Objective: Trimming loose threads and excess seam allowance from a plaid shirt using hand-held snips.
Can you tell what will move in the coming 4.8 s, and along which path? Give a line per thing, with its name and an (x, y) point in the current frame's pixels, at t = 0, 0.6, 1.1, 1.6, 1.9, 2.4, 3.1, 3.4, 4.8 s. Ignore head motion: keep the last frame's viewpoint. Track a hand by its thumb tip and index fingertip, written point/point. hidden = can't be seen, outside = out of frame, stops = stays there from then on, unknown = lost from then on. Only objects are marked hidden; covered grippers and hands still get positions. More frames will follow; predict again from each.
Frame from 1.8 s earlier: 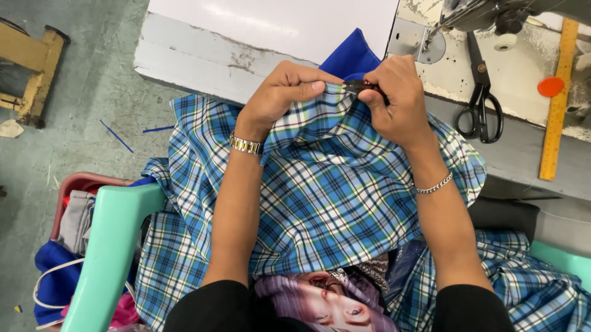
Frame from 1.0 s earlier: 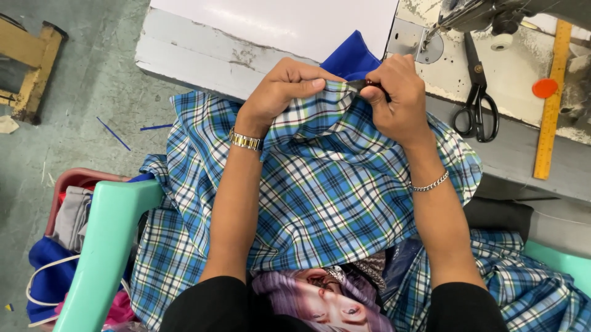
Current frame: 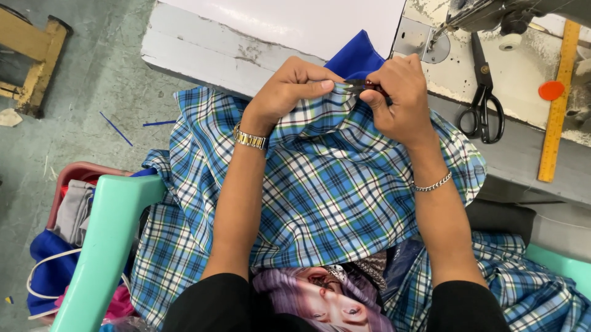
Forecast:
left hand: (335, 84)/(348, 87) (336, 86)/(351, 87) (335, 86)/(351, 87) (336, 86)/(351, 90) (335, 89)/(350, 92) (335, 89)/(350, 90) (336, 87)/(349, 95) (338, 94)/(352, 99) (344, 96)/(341, 98)

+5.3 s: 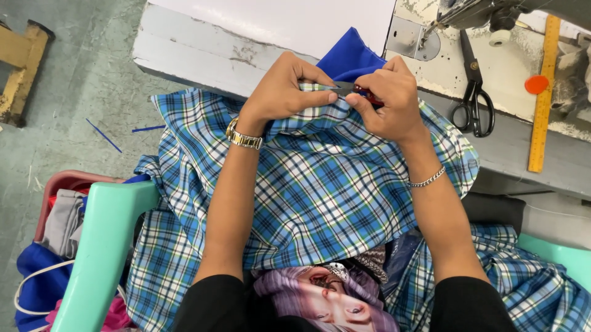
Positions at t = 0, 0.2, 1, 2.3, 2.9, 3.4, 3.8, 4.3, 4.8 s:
red-handled thread snips: (357, 89) (356, 89) (357, 88) (378, 94) (433, 67) (429, 60) (433, 58) (433, 66) (474, 86)
left hand: (341, 96)/(338, 100) (342, 96)/(338, 99) (341, 98)/(336, 100) (314, 71)/(319, 70) (291, 202)/(299, 186) (265, 124)/(258, 136) (234, 103)/(244, 97) (288, 160)/(294, 167) (294, 186)/(315, 198)
right hand: (346, 100)/(355, 92) (347, 100)/(354, 91) (348, 101)/(355, 92) (368, 84)/(370, 85) (428, 46)/(402, 53) (425, 47)/(396, 50) (426, 47)/(397, 51) (428, 54)/(391, 56) (469, 78)/(406, 92)

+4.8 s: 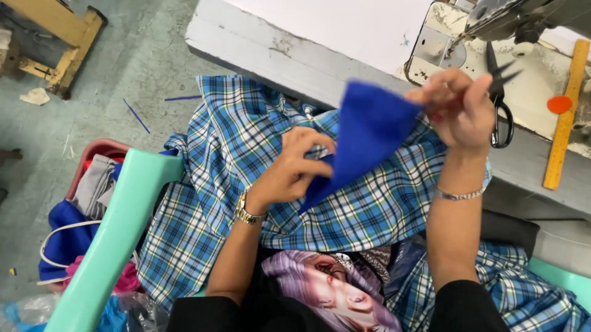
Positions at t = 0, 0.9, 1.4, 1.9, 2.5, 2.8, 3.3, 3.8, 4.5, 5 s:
blue plaid garment with solid blue panel: (328, 175) (321, 184) (296, 301) (336, 231) (283, 214) (289, 212) (286, 201) stops
red-handled thread snips: (491, 85) (403, 171) outside (446, 312) (417, 274) (379, 279) (373, 260) (381, 267) (345, 254) (347, 261)
left hand: (311, 169)/(330, 181) (297, 193)/(307, 204) outside (285, 282)/(285, 274) (259, 217)/(268, 219) (268, 220)/(278, 220) (295, 221)/(291, 214) (295, 217)/(296, 209) (305, 233)/(309, 221) (310, 234)/(318, 223)
right hand: (488, 78)/(427, 86) (388, 163)/(388, 159) outside/(346, 296) (448, 306)/(437, 303) (389, 266)/(391, 249) (349, 261)/(351, 247) (354, 242)/(360, 257) (350, 252)/(358, 239) (326, 242)/(326, 242) (325, 243)/(324, 237)

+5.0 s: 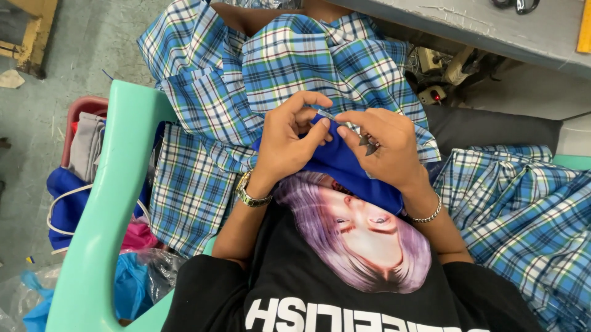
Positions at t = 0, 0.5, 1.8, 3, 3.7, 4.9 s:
blue plaid garment with solid blue panel: (291, 83) (291, 85) (297, 88) (304, 83) (302, 85) (299, 88)
red-handled thread snips: (367, 141) (368, 141) (405, 130) (391, 147) (423, 134) (388, 147)
left hand: (323, 119)/(331, 102) (329, 129)/(338, 119) (232, 100)/(239, 98) (249, 81)/(248, 67) (361, 145)/(362, 144) (358, 132)/(363, 137)
right hand: (341, 127)/(338, 120) (344, 126)/(342, 130) (397, 120)/(392, 129) (374, 142)/(373, 145) (393, 133)/(401, 116) (375, 150)/(385, 138)

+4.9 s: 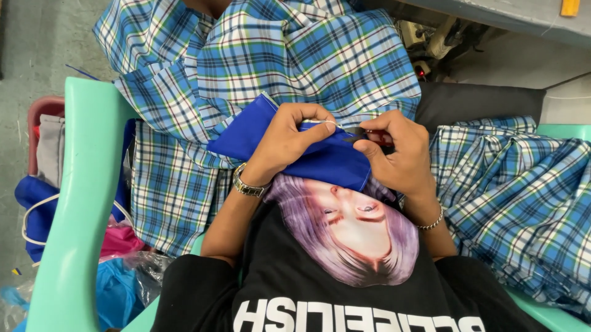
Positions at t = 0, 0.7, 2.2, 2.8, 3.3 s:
red-handled thread snips: (368, 136) (362, 130) (348, 127) (358, 125) (352, 133)
left hand: (335, 122)/(341, 126) (338, 126)/(342, 126) (324, 115)/(334, 124) (328, 131)/(334, 131) (336, 139)/(340, 135)
right hand: (354, 140)/(365, 125) (353, 127)/(363, 125) (337, 131)/(352, 122) (347, 124)/(355, 115) (340, 134)/(350, 126)

